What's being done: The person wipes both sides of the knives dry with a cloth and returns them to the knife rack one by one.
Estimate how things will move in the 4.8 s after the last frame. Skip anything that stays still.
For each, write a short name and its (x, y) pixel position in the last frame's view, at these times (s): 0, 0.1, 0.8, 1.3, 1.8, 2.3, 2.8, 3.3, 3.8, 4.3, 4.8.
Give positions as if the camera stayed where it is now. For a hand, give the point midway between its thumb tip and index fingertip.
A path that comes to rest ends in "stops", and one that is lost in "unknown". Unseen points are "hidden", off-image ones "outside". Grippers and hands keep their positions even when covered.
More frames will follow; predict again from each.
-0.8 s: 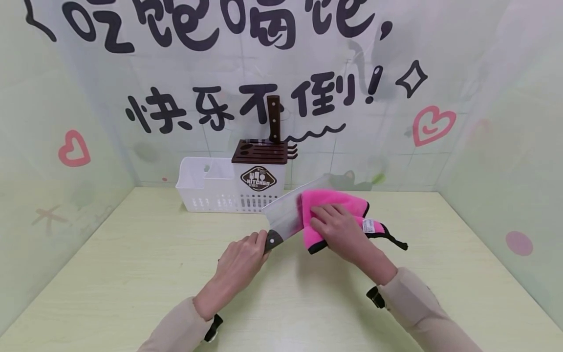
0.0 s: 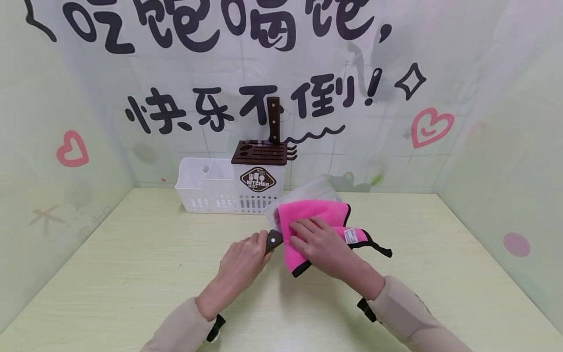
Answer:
steel cleaver with wooden handle: (274, 221) (274, 221) (281, 222) (281, 227) (289, 231) (292, 235) (296, 232) (294, 229) (286, 227) (283, 226) (288, 221)
pink cloth with black trim: (317, 231) (316, 230) (329, 217) (340, 204) (341, 194) (342, 194) (337, 196) (326, 208) (316, 221) (315, 224) (325, 212)
left hand: (260, 246) (260, 246) (260, 248) (265, 251) (270, 257) (269, 259) (273, 256) (274, 250) (275, 246) (273, 244) (270, 242)
right hand: (286, 241) (286, 240) (300, 226) (314, 212) (326, 200) (327, 200) (321, 203) (307, 216) (292, 228) (291, 233) (302, 221)

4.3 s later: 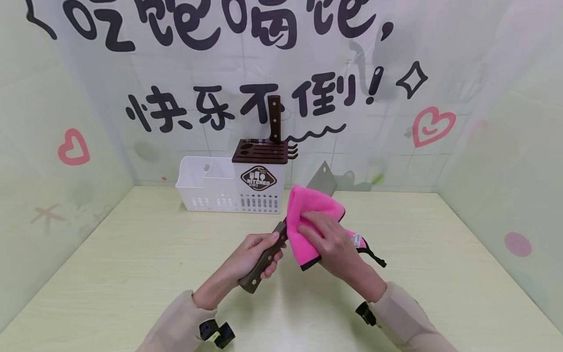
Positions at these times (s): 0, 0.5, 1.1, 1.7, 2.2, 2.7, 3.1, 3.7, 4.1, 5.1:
pink cloth with black trim: (316, 223) (326, 211) (335, 198) (340, 194) (339, 197) (335, 205) (331, 212) (319, 228) (322, 223) (332, 207)
left hand: (274, 243) (271, 240) (263, 239) (255, 241) (253, 238) (254, 236) (255, 235) (255, 233) (254, 234) (262, 242)
right hand: (291, 231) (303, 219) (314, 206) (323, 200) (319, 206) (309, 215) (301, 223) (289, 240) (295, 234) (303, 219)

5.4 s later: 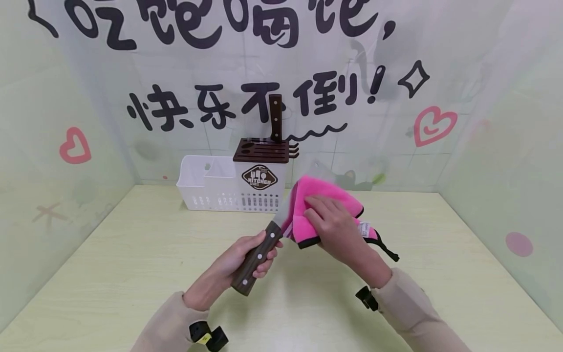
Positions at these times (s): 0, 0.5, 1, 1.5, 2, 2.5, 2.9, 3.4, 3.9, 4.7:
steel cleaver with wooden handle: (284, 217) (280, 217) (276, 218) (300, 185) (296, 185) (289, 195) (288, 199) (287, 198) (288, 198) (289, 191)
pink cloth with black trim: (326, 210) (315, 221) (310, 222) (303, 227) (301, 232) (296, 245) (294, 256) (290, 269) (288, 267) (298, 234)
left hand: (267, 240) (268, 236) (270, 232) (270, 231) (270, 222) (264, 226) (266, 221) (272, 214) (272, 214) (266, 219)
right hand: (295, 222) (286, 228) (286, 229) (274, 236) (272, 240) (268, 251) (267, 264) (268, 286) (270, 282) (277, 238)

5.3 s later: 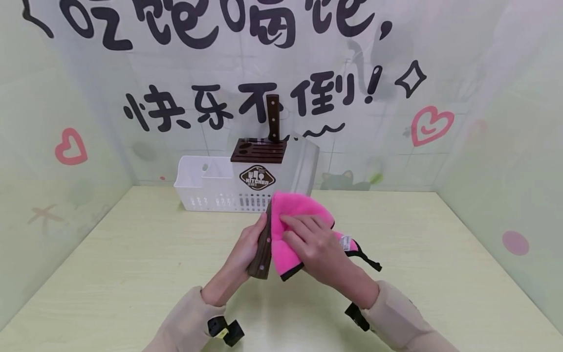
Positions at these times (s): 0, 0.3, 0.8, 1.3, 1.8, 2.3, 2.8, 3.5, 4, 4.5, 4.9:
steel cleaver with wooden handle: (285, 187) (284, 193) (283, 197) (284, 196) (285, 197) (288, 199) (313, 192) (284, 215) (288, 219) (283, 214) (280, 211)
pink cloth with black trim: (301, 232) (298, 240) (289, 262) (284, 275) (286, 270) (293, 258) (312, 238) (323, 223) (331, 213) (320, 222) (317, 226)
left hand: (265, 219) (263, 217) (266, 213) (267, 212) (269, 213) (269, 223) (278, 240) (282, 255) (285, 262) (281, 246) (281, 236)
right hand: (275, 239) (272, 245) (263, 272) (264, 288) (269, 282) (275, 265) (292, 246) (302, 229) (303, 220) (291, 232) (288, 234)

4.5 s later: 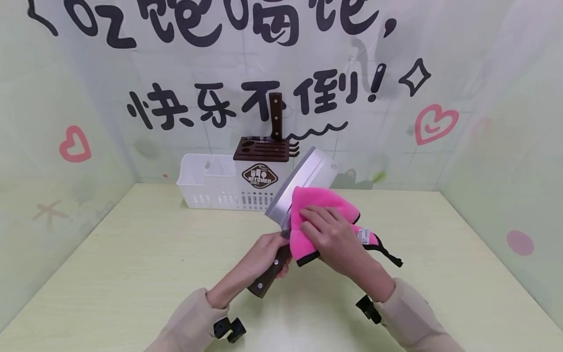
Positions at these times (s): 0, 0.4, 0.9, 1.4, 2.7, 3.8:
steel cleaver with wooden handle: (286, 212) (283, 210) (278, 205) (286, 199) stops
pink cloth with black trim: (323, 221) (320, 224) (315, 229) (309, 244) (297, 280) (303, 252)
left hand: (284, 245) (283, 235) (284, 226) (280, 226) stops
right hand: (293, 230) (291, 233) (287, 238) (282, 251) (272, 298) (280, 259)

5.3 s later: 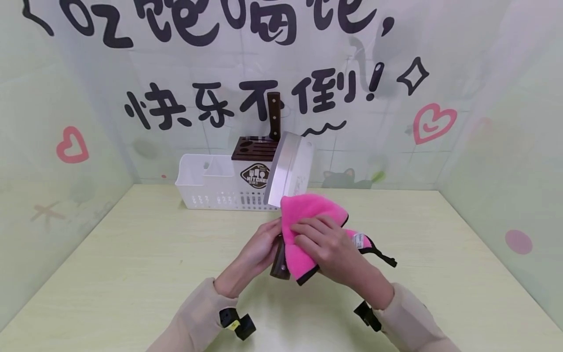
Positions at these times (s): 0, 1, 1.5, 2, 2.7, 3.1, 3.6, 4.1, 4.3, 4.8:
steel cleaver with wooden handle: (285, 192) (286, 194) (288, 196) (289, 200) (280, 204) (285, 207) (289, 211) (290, 213) stops
pink cloth with black trim: (313, 233) (301, 274) (300, 272) (306, 253) (318, 231) (323, 218) (334, 206) (345, 190) (346, 189) (343, 193)
left hand: (284, 219) (282, 218) (281, 220) (281, 225) (283, 231) (282, 232) (277, 242) (275, 243) stops
right hand: (287, 241) (278, 288) (280, 285) (287, 264) (297, 241) (302, 227) (312, 217) (323, 202) (324, 199) (316, 203)

